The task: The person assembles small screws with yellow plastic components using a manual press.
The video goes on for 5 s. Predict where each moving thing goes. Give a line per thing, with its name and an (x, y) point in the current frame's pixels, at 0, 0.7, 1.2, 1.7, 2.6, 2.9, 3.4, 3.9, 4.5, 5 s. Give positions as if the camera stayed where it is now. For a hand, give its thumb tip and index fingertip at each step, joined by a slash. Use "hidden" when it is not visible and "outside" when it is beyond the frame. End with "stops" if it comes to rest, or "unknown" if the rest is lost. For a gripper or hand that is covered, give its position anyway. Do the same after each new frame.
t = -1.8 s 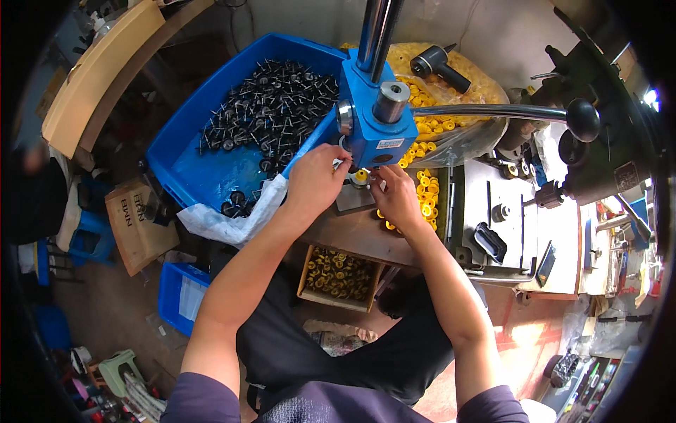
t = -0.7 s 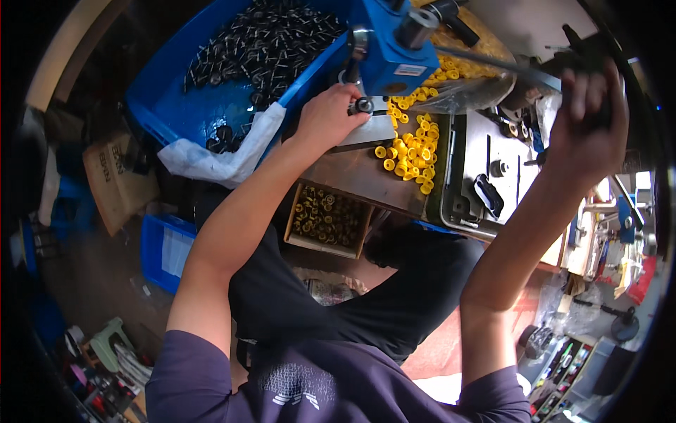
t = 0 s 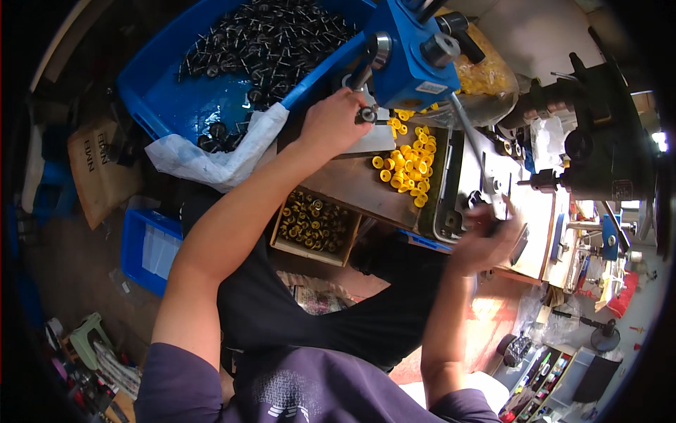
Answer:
chrome press lever with black knob: (475, 151) (547, 90) (547, 90) (547, 90) (555, 96) (462, 161) (502, 159) (551, 95) stops
black rotor with metal shaft: (367, 115) (367, 112) (342, 113) (342, 107) (366, 112) (367, 114) (371, 115) (353, 212) hidden hidden
yellow plastic cap: hidden hidden (351, 113) (352, 106) (371, 109) (370, 112) (374, 113) (358, 211) hidden hidden
yellow plastic cap: hidden hidden (391, 119) (363, 119) hidden hidden hidden hidden hidden hidden
left hand: (369, 123)/(357, 104) (368, 124)/(361, 105) (358, 126)/(344, 109) (362, 117)/(349, 105) (371, 123)/(359, 101) (370, 126)/(356, 103) (377, 126)/(368, 106) (349, 229)/(356, 221) (332, 212)/(322, 201) (299, 123)/(298, 115)
right hand: (512, 219)/(505, 197) (428, 168)/(429, 163) (392, 124)/(394, 115) (390, 124)/(385, 116) (635, 125)/(617, 80) (484, 210)/(474, 191) (535, 215)/(531, 200) (443, 158)/(444, 147) (432, 156)/(431, 151) (435, 152)/(433, 149)

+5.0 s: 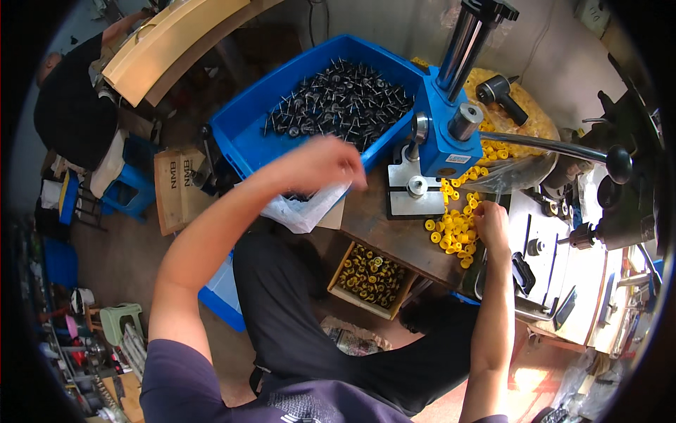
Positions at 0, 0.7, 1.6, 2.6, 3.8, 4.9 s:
chrome press lever with black knob: (558, 146) (558, 146) (558, 146) (474, 217) (562, 145) (562, 145)
black rotor with metal shaft: hidden hidden (415, 180) (407, 186) (406, 165) (414, 182)
yellow plastic cap: hidden (452, 184) hidden hidden (411, 168) (418, 180)
left hand: (358, 186)/(358, 179) (316, 133)/(313, 131) (410, 176)/(410, 169) (412, 196)/(402, 170) (415, 176)/(401, 162) (416, 187)/(414, 170)
right hand: (481, 215)/(480, 213) (457, 185)/(456, 178) (441, 190)/(439, 184) (493, 265)/(490, 249) (453, 203)/(456, 203) (448, 191)/(444, 180)

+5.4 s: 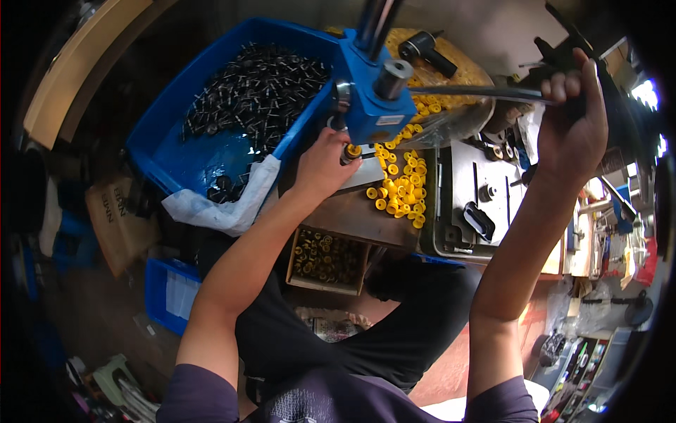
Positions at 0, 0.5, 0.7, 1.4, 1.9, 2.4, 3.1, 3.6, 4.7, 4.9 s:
chrome press lever with black knob: (499, 92) (430, 179) (446, 182) (500, 100) (500, 100) (500, 100) (500, 100) (500, 100) (430, 175) (450, 178)
black rotor with metal shaft: (350, 154) (357, 157) (361, 155) (338, 167) hidden hidden hidden hidden hidden hidden
yellow plastic cap: (354, 150) (359, 154) (363, 154) (342, 164) hidden hidden hidden hidden hidden hidden
black rotor with metal shaft: hidden hidden hidden hidden hidden hidden (337, 148) (348, 151) (355, 153) (353, 155)
left hand: (361, 163)/(346, 139) (362, 164)/(348, 146) (366, 164)/(353, 142) (334, 154)/(347, 154) (209, 135)/(210, 122) (208, 130)/(208, 126) (343, 142)/(332, 140) (353, 152)/(343, 142) (360, 164)/(344, 147) (359, 164)/(344, 148)
right hand: (595, 78)/(568, 45) (446, 217)/(435, 203) (479, 223)/(467, 209) (397, 167)/(400, 163) (400, 172)/(399, 172) (397, 174)/(398, 172) (365, 161)/(364, 156) (383, 162)/(377, 155) (441, 212)/(438, 197) (486, 222)/(475, 210)

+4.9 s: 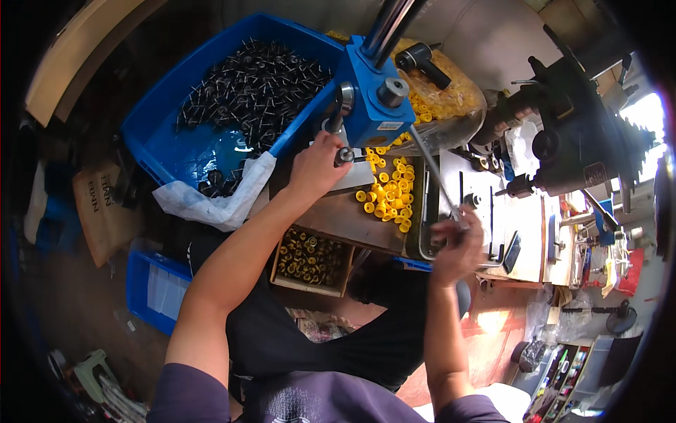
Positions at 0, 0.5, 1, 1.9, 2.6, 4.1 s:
chrome press lever with black knob: (438, 182) (497, 107) (497, 107) (497, 107) (419, 181) (490, 107)
black rotor with metal shaft: (344, 155) (327, 143) (324, 144) (343, 158) (346, 155) hidden
yellow plastic cap: hidden (333, 142) (329, 142) (347, 153) (349, 153) hidden
left hand: (350, 165)/(336, 148) (341, 151)/(328, 137) (338, 150)/(325, 143) (351, 165)/(338, 137) (351, 166)/(339, 142) (209, 175)/(208, 168)
right hand: (473, 225)/(463, 214) (394, 169)/(394, 163) (358, 155)/(359, 151) (518, 137)/(500, 116) (431, 218)/(427, 203) (394, 158)/(397, 154)

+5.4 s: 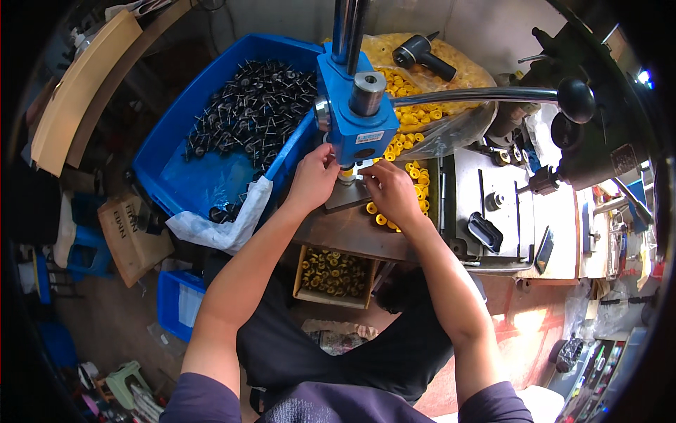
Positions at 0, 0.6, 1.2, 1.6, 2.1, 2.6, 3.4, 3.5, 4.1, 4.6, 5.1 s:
chrome press lever with black knob: (496, 94) (495, 90) (436, 186) (498, 106) (503, 92) (503, 92) (503, 92) (503, 92) (503, 92) (487, 124) (414, 181)
black rotor with metal shaft: (333, 159) (347, 166) (355, 167) (348, 160) (334, 159) (329, 163) (329, 162) (330, 165) (349, 170) stops
yellow plastic cap: (348, 171) hidden hidden hidden (340, 158) (334, 161) (336, 157) (339, 158) (353, 166) stops
left hand: (340, 160)/(340, 156) (353, 176)/(343, 158) (360, 178)/(342, 161) (353, 171)/(339, 155) (349, 166)/(337, 154) (346, 168)/(330, 155) (345, 165)/(339, 159) (350, 168)/(342, 160) (355, 179)/(342, 157) stops
right hand: (369, 178)/(366, 174) (610, 116)/(578, 71) (449, 226)/(446, 208) (615, 148)/(578, 91) (424, 170)/(424, 166) (410, 176)/(411, 171) (375, 174)/(369, 166) (380, 175)/(374, 167) (418, 161)/(417, 151) (592, 122)/(558, 93) (443, 228)/(431, 215)

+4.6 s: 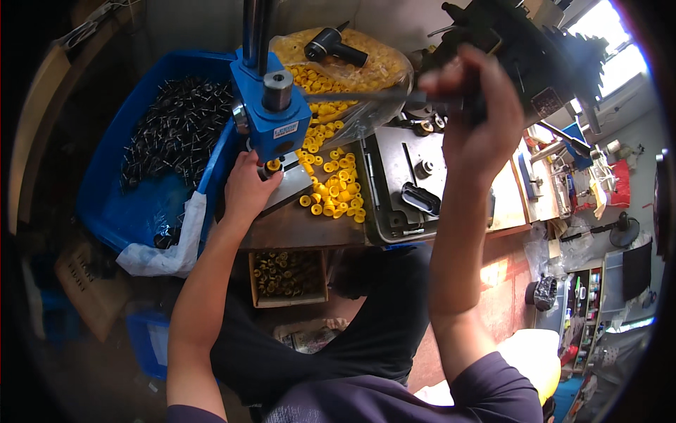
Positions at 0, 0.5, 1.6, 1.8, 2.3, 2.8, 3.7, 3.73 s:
chrome press lever with black knob: (396, 96) (339, 167) (407, 71) stops
yellow plastic cap: (274, 164) (274, 165) (303, 281) hidden hidden hidden hidden hidden
left hand: (283, 176)/(263, 161) (280, 174)/(263, 154) (308, 289)/(304, 283) (293, 252)/(292, 257) (300, 249)/(294, 246) (265, 276)/(276, 275) (229, 181)/(223, 172) (238, 177)/(231, 170)
right hand: (498, 71)/(460, 53) (375, 204)/(362, 194) (331, 161)/(332, 150) (323, 165)/(322, 164) (338, 161)/(331, 160) (332, 159)/(329, 151) (287, 167)/(283, 161) (286, 167)/(283, 162)

